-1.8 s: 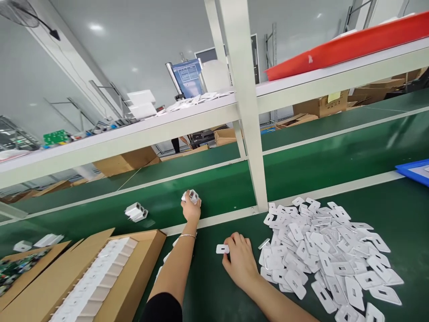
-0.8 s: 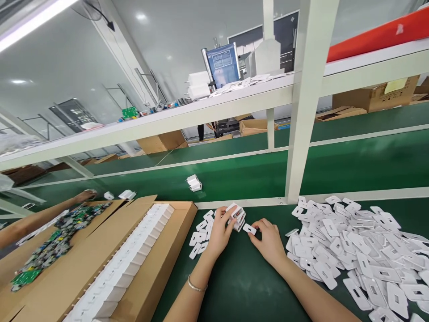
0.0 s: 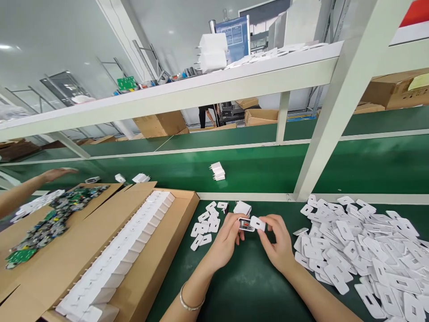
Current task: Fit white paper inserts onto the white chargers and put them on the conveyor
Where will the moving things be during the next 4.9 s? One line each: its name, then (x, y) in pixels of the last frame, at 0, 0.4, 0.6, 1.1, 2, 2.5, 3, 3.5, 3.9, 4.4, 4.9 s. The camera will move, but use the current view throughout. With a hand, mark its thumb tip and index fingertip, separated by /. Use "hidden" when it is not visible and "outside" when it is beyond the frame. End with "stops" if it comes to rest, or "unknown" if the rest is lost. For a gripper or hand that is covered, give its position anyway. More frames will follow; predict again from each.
white charger: (245, 224) (248, 229) (248, 230) (253, 230) (253, 231) (255, 232) (256, 232) (257, 227) (250, 223) (194, 241) (121, 276)
white slotted insert: (257, 224) (251, 228) (250, 229) (253, 234) (253, 234) (255, 235) (255, 236) (258, 236) (254, 231) hidden hidden
left hand: (237, 219)/(247, 217) (241, 221)/(251, 220) (245, 224)/(253, 223) (248, 231)/(258, 225) (249, 227)/(261, 225) (251, 228)/(261, 227) (250, 228)/(260, 226) (243, 220)/(254, 213) (246, 218)/(251, 208) (189, 239)/(193, 227) (128, 277)/(131, 267)
right hand: (263, 226)/(261, 218) (256, 231)/(252, 223) (255, 234)/(249, 224) (258, 228)/(251, 220) (256, 227)/(253, 225) (256, 226)/(253, 226) (252, 230)/(253, 225) (262, 229)/(256, 221) (263, 225)/(255, 212) (264, 219)/(267, 214) (266, 222)/(266, 218)

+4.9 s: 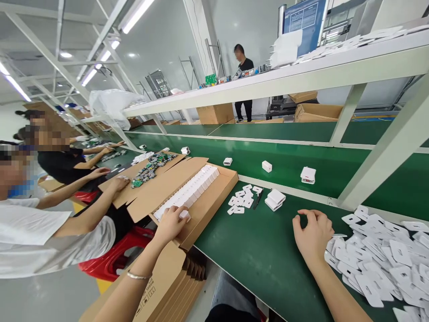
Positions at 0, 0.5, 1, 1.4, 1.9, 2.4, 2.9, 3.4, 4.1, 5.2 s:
white charger: (228, 161) (228, 161) (228, 161) (271, 167) (277, 173) (286, 182) (297, 195) (275, 226) hidden (269, 229)
white charger: (267, 166) (267, 166) (267, 166) (267, 166) (267, 166) outside (313, 205) (300, 207) (283, 223) (276, 216)
left hand: (187, 216)/(188, 212) (179, 214)/(181, 214) (194, 199)/(193, 202) (261, 170)/(256, 164) (300, 170)/(302, 165) (343, 180)/(343, 174) (290, 208)/(295, 203) (275, 230)/(276, 220) (279, 230)/(287, 221) (281, 227)/(268, 202)
right hand: (299, 217)/(299, 214) (294, 216)/(292, 215) (290, 220)/(288, 216) (292, 220)/(288, 216) (290, 224)/(286, 219) (292, 225)/(288, 218) (311, 215)/(300, 202) (291, 216)/(290, 208) (289, 229)/(281, 215) (298, 221)/(293, 209)

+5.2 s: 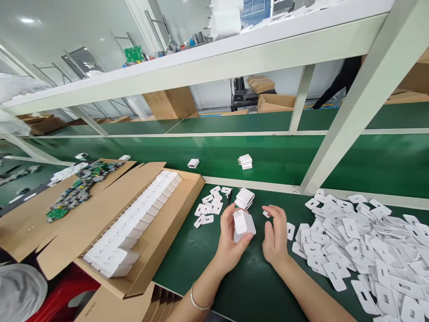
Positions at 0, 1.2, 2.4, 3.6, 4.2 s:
white charger: (245, 196) (245, 196) (253, 219) (257, 218) (245, 204)
white slotted insert: (267, 214) (262, 215) (255, 218) (257, 224) (247, 212)
left hand: (250, 233)/(235, 206) (225, 209)/(223, 195) (250, 212)/(261, 217) (242, 205)/(257, 201) (248, 206)/(244, 187)
right hand: (268, 220)/(262, 207) (264, 217)/(261, 208) (257, 223)/(252, 209) (264, 219)/(259, 209) (284, 210)/(277, 202)

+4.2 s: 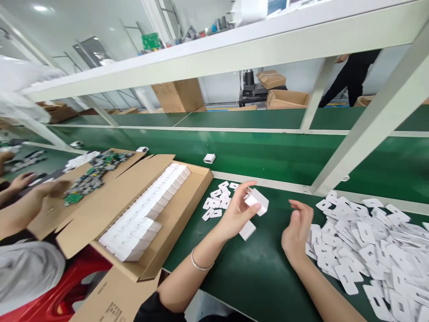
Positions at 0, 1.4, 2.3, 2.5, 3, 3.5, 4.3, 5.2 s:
white charger: (209, 158) (248, 164) (248, 206) (246, 206) (257, 211) (259, 212) (261, 213) (266, 215)
white slotted insert: hidden (278, 213) (284, 209) (285, 208) (259, 214) (258, 216) (261, 223) (263, 223)
left hand: (261, 203)/(256, 184) (253, 170)/(240, 165) (254, 207)/(247, 198) (256, 208)/(248, 201) (249, 212)/(260, 212) (253, 214)/(261, 211) (257, 218)/(266, 215) (258, 207)/(267, 197)
right hand: (296, 210)/(289, 201) (276, 212)/(279, 205) (284, 210)/(284, 202) (288, 212)/(286, 205) (262, 219)/(260, 204) (262, 220)/(263, 207) (266, 219)/(261, 210) (267, 220)/(264, 203)

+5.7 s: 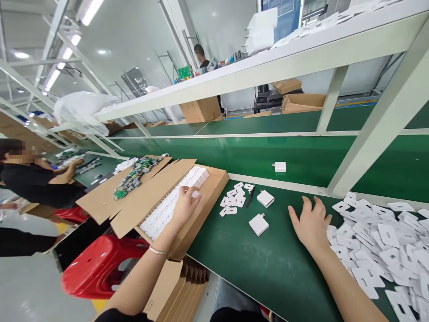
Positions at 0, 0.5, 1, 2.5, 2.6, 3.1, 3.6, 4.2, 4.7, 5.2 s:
white charger: (280, 166) (280, 166) (319, 174) (254, 195) (252, 195) (246, 200) (246, 202) (268, 211) (267, 210) (275, 214)
white slotted insert: hidden hidden hidden hidden (286, 217) (284, 215) (287, 210) (271, 212) (271, 212) (275, 219)
left hand: (199, 195)/(199, 190) (217, 188)/(214, 184) (316, 177)/(321, 170) (263, 204)/(252, 188) (260, 202)/(249, 186) (256, 201)/(244, 189) (259, 203)/(247, 194) (270, 212)/(277, 205) (268, 211)/(275, 207) (271, 220)/(278, 212)
right hand: (292, 205)/(303, 197) (283, 211)/(286, 203) (292, 219)/(291, 215) unknown

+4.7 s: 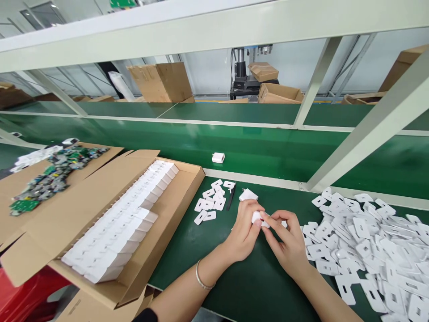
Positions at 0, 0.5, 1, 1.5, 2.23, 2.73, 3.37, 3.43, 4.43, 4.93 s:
white charger: (248, 196) (248, 196) (248, 196) (248, 196) (248, 196) (248, 196) (248, 196) (248, 196) (250, 199) (248, 208)
white charger: (258, 218) (266, 223) (267, 221) (268, 223) (263, 215) (187, 178) (155, 205) (155, 204) hidden hidden
white slotted insert: (261, 220) (266, 228) (267, 229) (265, 232) hidden hidden hidden hidden hidden hidden
white slotted insert: hidden (292, 217) (292, 217) (292, 217) hidden hidden (279, 212) (280, 212) (284, 207) (283, 208)
left hand: (258, 219)/(265, 212) (262, 229)/(269, 218) (262, 224)/(272, 213) (259, 226)/(271, 217) (267, 226)/(261, 204) (197, 184)/(185, 173) (158, 208)/(156, 200) (158, 207)/(155, 199) (245, 195)/(252, 193) (239, 196)/(256, 201)
right hand: (268, 225)/(262, 212) (275, 221)/(264, 215) (276, 225)/(269, 214) (269, 228)/(270, 219) (263, 227)/(265, 213) (268, 212)/(271, 206) (277, 211)/(279, 209) (277, 212)/(279, 209) (286, 210)/(286, 205) (284, 209)/(285, 207)

